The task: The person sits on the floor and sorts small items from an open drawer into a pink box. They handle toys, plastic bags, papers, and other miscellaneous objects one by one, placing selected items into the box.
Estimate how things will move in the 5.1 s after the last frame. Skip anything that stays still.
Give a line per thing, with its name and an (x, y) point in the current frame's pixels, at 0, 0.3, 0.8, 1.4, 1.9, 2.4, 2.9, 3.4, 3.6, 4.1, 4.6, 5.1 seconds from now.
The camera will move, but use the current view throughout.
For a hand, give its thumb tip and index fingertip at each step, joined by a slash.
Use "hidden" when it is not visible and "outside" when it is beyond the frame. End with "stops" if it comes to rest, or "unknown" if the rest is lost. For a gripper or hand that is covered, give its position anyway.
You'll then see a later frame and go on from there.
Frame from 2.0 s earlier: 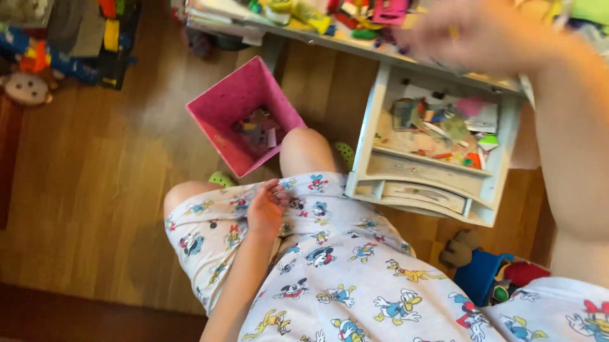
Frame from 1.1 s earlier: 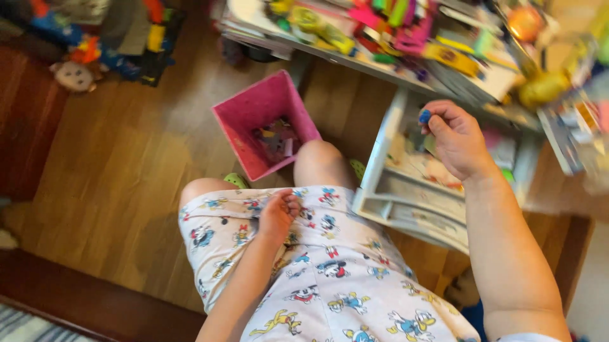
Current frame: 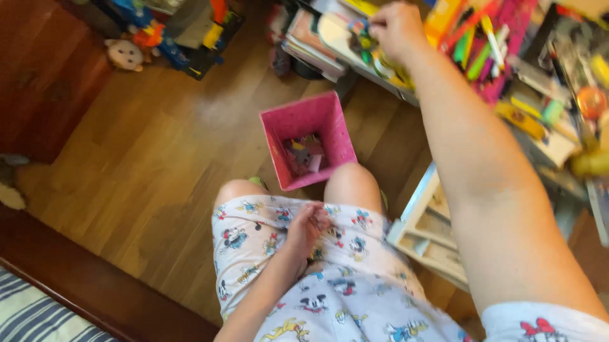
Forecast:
white pen: (488, 209) (488, 209) (486, 204) (525, 219) (538, 217) (520, 195) (603, 98) (572, 122) stops
small dark toy figure: hidden hidden hidden hidden hidden hidden hidden (520, 197) (520, 197) (517, 192) (528, 210) (497, 196)

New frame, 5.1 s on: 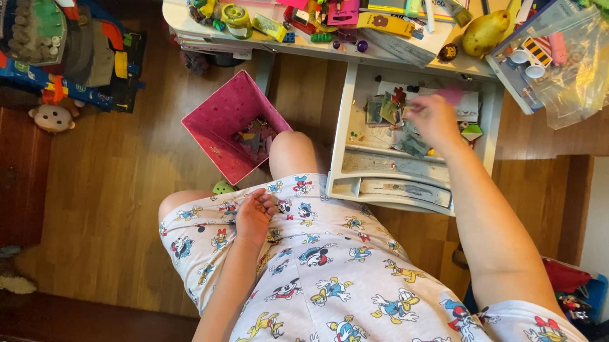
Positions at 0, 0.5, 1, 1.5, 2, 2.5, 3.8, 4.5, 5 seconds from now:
small dark toy figure: (411, 110) (414, 109) (418, 108) hidden hidden hidden (466, 52) stops
yellow pear-shaped toy: (485, 33) (485, 33) (485, 33) (485, 33) (485, 33) (493, 19) (490, 1) stops
left hand: (250, 195)/(263, 189) (250, 195)/(263, 189) (253, 194)/(265, 188) (253, 194)/(264, 188) (252, 193)/(263, 187) (253, 194)/(263, 189) (248, 196)/(259, 190) (267, 208)/(265, 194) (267, 201)/(263, 193)
right hand: (407, 113)/(410, 101) (414, 97)/(419, 86) (412, 92)/(404, 88) (380, 85)/(384, 86) (384, 92)/(387, 87) (460, 52)/(462, 41) (457, 126)/(459, 121) (324, 60)/(324, 56) (407, 63)/(401, 58)

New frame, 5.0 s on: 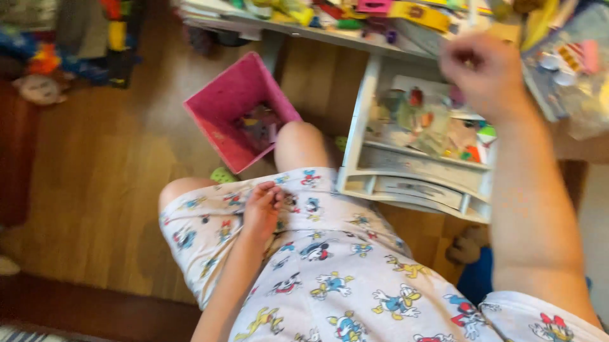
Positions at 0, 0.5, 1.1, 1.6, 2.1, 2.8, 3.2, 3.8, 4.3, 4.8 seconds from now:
green and white toy: (487, 134) (480, 136) (547, 54) (514, 25) stops
flat pink plastic shape: (469, 94) (469, 94) (469, 94) (469, 94) (449, 121) (502, 129) outside outside stops
small red-brown toy: (416, 97) (416, 97) (416, 97) (416, 97) (416, 97) (416, 97) (416, 97) (416, 97) (415, 106) (495, 108)
left hand: (274, 193)/(271, 185) (273, 195)/(273, 188) (269, 190)/(276, 182) (270, 193)/(284, 184) (268, 199)/(279, 192) stops
right hand: (443, 63)/(438, 56) (490, 143)/(480, 123) (534, 65)/(550, 31) (476, 125)/(472, 104) (447, 137)/(446, 114) (510, 128)/(499, 115) outside (451, 128)/(457, 107) (405, 123)/(407, 99) (460, 121)/(473, 101)

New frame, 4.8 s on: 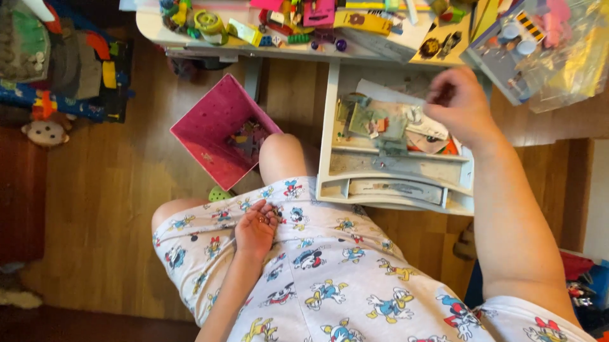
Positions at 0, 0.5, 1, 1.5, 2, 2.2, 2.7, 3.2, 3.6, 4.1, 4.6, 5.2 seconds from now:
small red-brown toy: (442, 95) (394, 142) (349, 188) hidden hidden hidden hidden hidden hidden hidden hidden hidden
small tan block: (382, 124) (382, 124) (382, 124) (382, 124) (382, 124) hidden hidden hidden hidden (322, 195) (318, 196) (308, 199)
left hand: (254, 212)/(263, 200) (269, 165)/(316, 154) (294, 179)/(324, 165) (245, 208)/(263, 198) (249, 211)/(265, 202) (253, 212)/(271, 201) (251, 206)/(270, 194) (256, 199)/(276, 186) (309, 161)/(334, 148) (306, 168)/(330, 162) (305, 168)/(330, 165) (293, 173)/(318, 167)
right hand: (422, 111)/(430, 90) (353, 185)/(349, 171) (340, 190)/(338, 180) (490, 22)/(486, 20) (431, 95)/(429, 87) (379, 131)/(384, 102) (398, 110)/(394, 106) (396, 126)/(401, 108) (355, 178)/(347, 156) (391, 125)/(394, 119) (474, 45)/(469, 39) (375, 129)/(375, 106)

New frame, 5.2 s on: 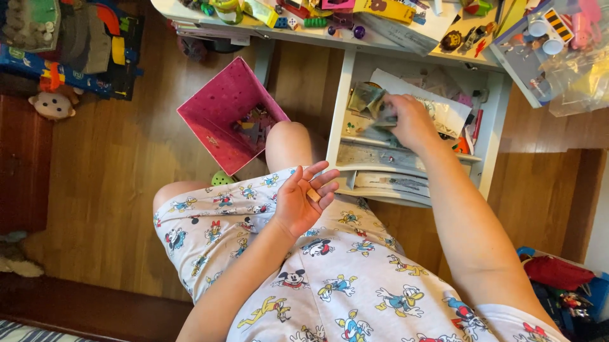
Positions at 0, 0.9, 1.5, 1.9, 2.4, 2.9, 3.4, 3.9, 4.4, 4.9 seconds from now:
folded green banknotes: (383, 110) (328, 186) (330, 196) (330, 201) (329, 201) (327, 202) (324, 196) (320, 201) (314, 207) (311, 207)
green banknote: (403, 143) (403, 143) (403, 143) (403, 143) (403, 143) (356, 163) (334, 189) (326, 198) (317, 207) (312, 207)
orange and white puzzle piece: hidden hidden hidden (385, 178) (372, 174) hidden hidden hidden (314, 193) (311, 192)
left hand: (299, 167)/(324, 163) (314, 155)/(347, 156) (326, 169)/(337, 182) (333, 175)/(336, 179) (331, 174)/(336, 181) (334, 177)/(334, 178) (317, 171)/(331, 169) (316, 174)/(324, 157) (308, 160)/(320, 186) (304, 160)/(319, 182)
right hand: (385, 128)/(386, 105) (333, 182)/(340, 184) (351, 190)/(342, 184) (394, 167)/(375, 152) (410, 149)/(374, 147) (368, 177)/(369, 158) (327, 209)/(323, 203) (302, 228)/(299, 175) (349, 133)/(357, 106) (387, 107)/(385, 84)

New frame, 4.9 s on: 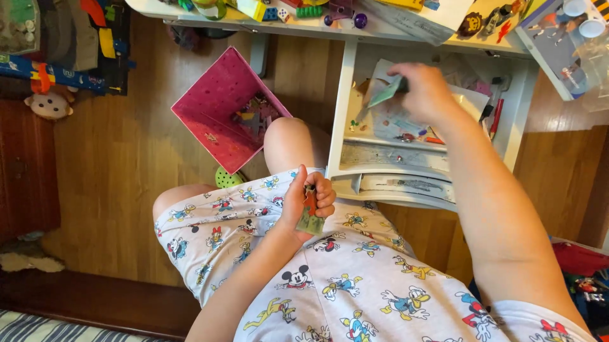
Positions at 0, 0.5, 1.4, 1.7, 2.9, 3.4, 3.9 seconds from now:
folded green banknotes: (310, 219) (324, 222) (317, 205) (315, 210) (322, 212) (321, 217) (332, 221)
green banknote: (310, 223) (323, 228) hidden hidden hidden hidden hidden
beige and green banknote bunch: (388, 92) (425, 107) (308, 189) (308, 193) (314, 194) (312, 195) (321, 187)
orange protractor: hidden (376, 103) (371, 99) (403, 92) (533, 29) stops
white play dollar bill: (444, 114) (444, 114) (444, 114) (444, 114) (444, 114) (435, 104) (342, 181)
left hand: (302, 166)/(318, 190) (340, 183)/(335, 183) (310, 177)/(309, 171) (301, 166)/(313, 173) (326, 187)/(322, 174) (325, 183)/(324, 173) (339, 182)/(334, 175)
right hand: (392, 101)/(389, 76) (434, 100)/(445, 76) (370, 114)/(381, 78) (407, 94)/(416, 79) (457, 93)/(457, 82) (438, 106)/(443, 82) (338, 181)/(335, 166)

